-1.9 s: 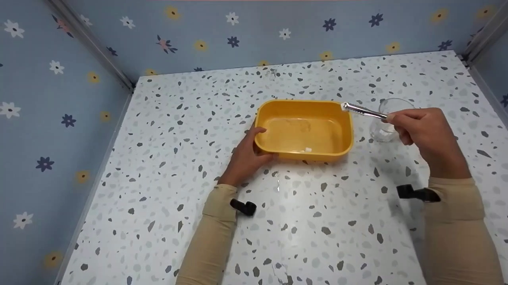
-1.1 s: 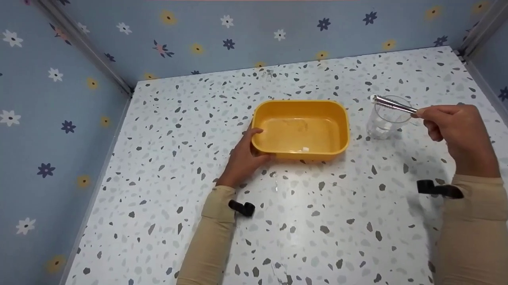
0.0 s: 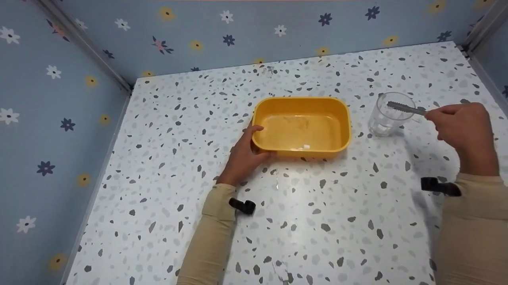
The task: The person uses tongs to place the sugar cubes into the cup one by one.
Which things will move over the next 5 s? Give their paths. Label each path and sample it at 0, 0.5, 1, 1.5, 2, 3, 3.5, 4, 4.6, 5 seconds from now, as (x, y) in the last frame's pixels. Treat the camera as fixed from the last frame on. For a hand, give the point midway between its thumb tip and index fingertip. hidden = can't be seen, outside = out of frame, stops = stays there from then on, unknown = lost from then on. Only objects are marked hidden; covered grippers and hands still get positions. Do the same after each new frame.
metal tongs: (410, 109) (406, 110) (404, 110) (402, 112) (399, 111) (402, 106) (378, 109) (368, 114) (354, 120) (346, 126)
right hand: (419, 111) (418, 113) (417, 117) (413, 118) (415, 123) (411, 115) (390, 113) (377, 116) (361, 121) (351, 125)

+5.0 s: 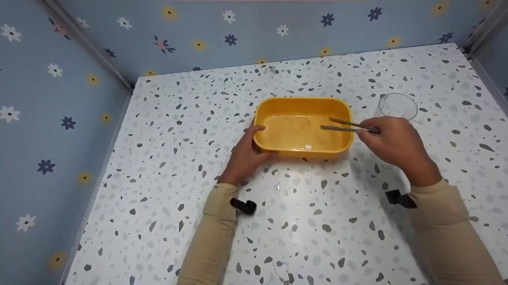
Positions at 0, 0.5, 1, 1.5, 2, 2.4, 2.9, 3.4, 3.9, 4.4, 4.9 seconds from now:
metal tongs: (348, 127) (340, 125) (336, 130) (330, 138) (327, 142) (321, 142) (316, 143) (314, 142) (314, 139) (316, 135) (318, 132)
white sugar cube: (308, 147) (308, 147) (308, 147) (308, 147) (308, 147) (307, 147) (301, 146) (299, 145) (299, 141) (302, 138) (305, 135)
right hand: (353, 126) (345, 125) (340, 128) (333, 134) (328, 139) (321, 141) (320, 142) (318, 139) (318, 136) (321, 133) (323, 130)

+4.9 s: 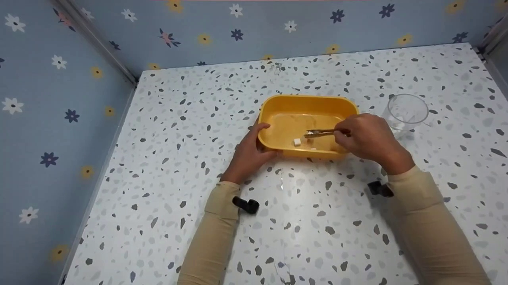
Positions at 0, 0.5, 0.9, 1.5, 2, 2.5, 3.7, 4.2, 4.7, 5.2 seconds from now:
metal tongs: (325, 132) (331, 126) (334, 124) (338, 122) (344, 115) (356, 110) (387, 107) (406, 103) (418, 103) (417, 107)
white sugar cube: (310, 135) (314, 131) (318, 128) (320, 123) (326, 115) (338, 109) (369, 104) (387, 100) (398, 100) hidden
right hand: (330, 130) (338, 123) (343, 122) (345, 119) (352, 114) (365, 111) (398, 111) (416, 109) (426, 109) (426, 110)

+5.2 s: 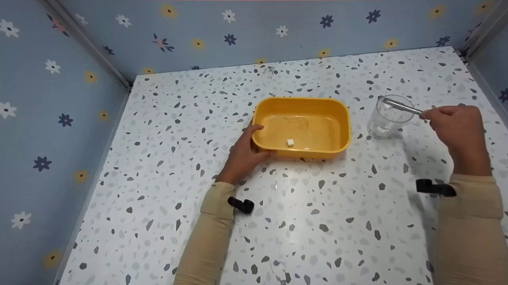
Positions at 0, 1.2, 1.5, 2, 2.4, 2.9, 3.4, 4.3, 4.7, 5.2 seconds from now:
metal tongs: (404, 107) (399, 112) (399, 109) (401, 105) (401, 102) (395, 103) (385, 105) (364, 112) (352, 114) (341, 121)
right hand: (412, 109) (411, 113) (412, 114) (415, 110) (412, 110) (407, 111) (397, 111) (373, 115) (361, 117) (348, 122)

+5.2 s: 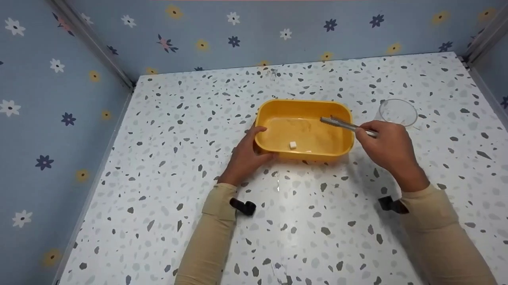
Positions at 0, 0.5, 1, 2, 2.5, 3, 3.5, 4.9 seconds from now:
metal tongs: (344, 124) (336, 129) (329, 130) (316, 132) (313, 137) (310, 142) stops
right hand: (352, 126) (343, 130) (336, 131) (324, 132) (320, 137) (317, 141) stops

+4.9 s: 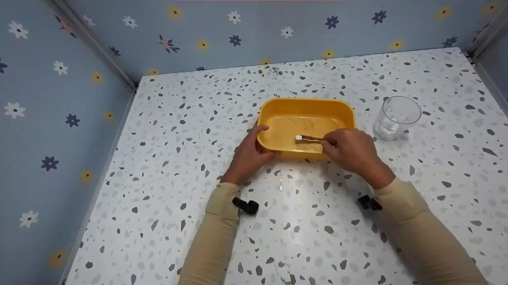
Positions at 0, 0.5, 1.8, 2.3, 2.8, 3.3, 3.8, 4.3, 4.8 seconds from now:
metal tongs: (314, 140) (316, 135) (320, 126) (323, 123) (325, 121) (332, 118) (347, 114) (366, 111) (387, 106)
white sugar cube: (298, 138) (300, 132) (302, 121) (303, 118) (305, 115) (312, 111) (327, 106) (346, 102) (366, 96)
right hand: (318, 139) (322, 136) (329, 125) (333, 124) (339, 124) (344, 120) (358, 117) (378, 114) (398, 109)

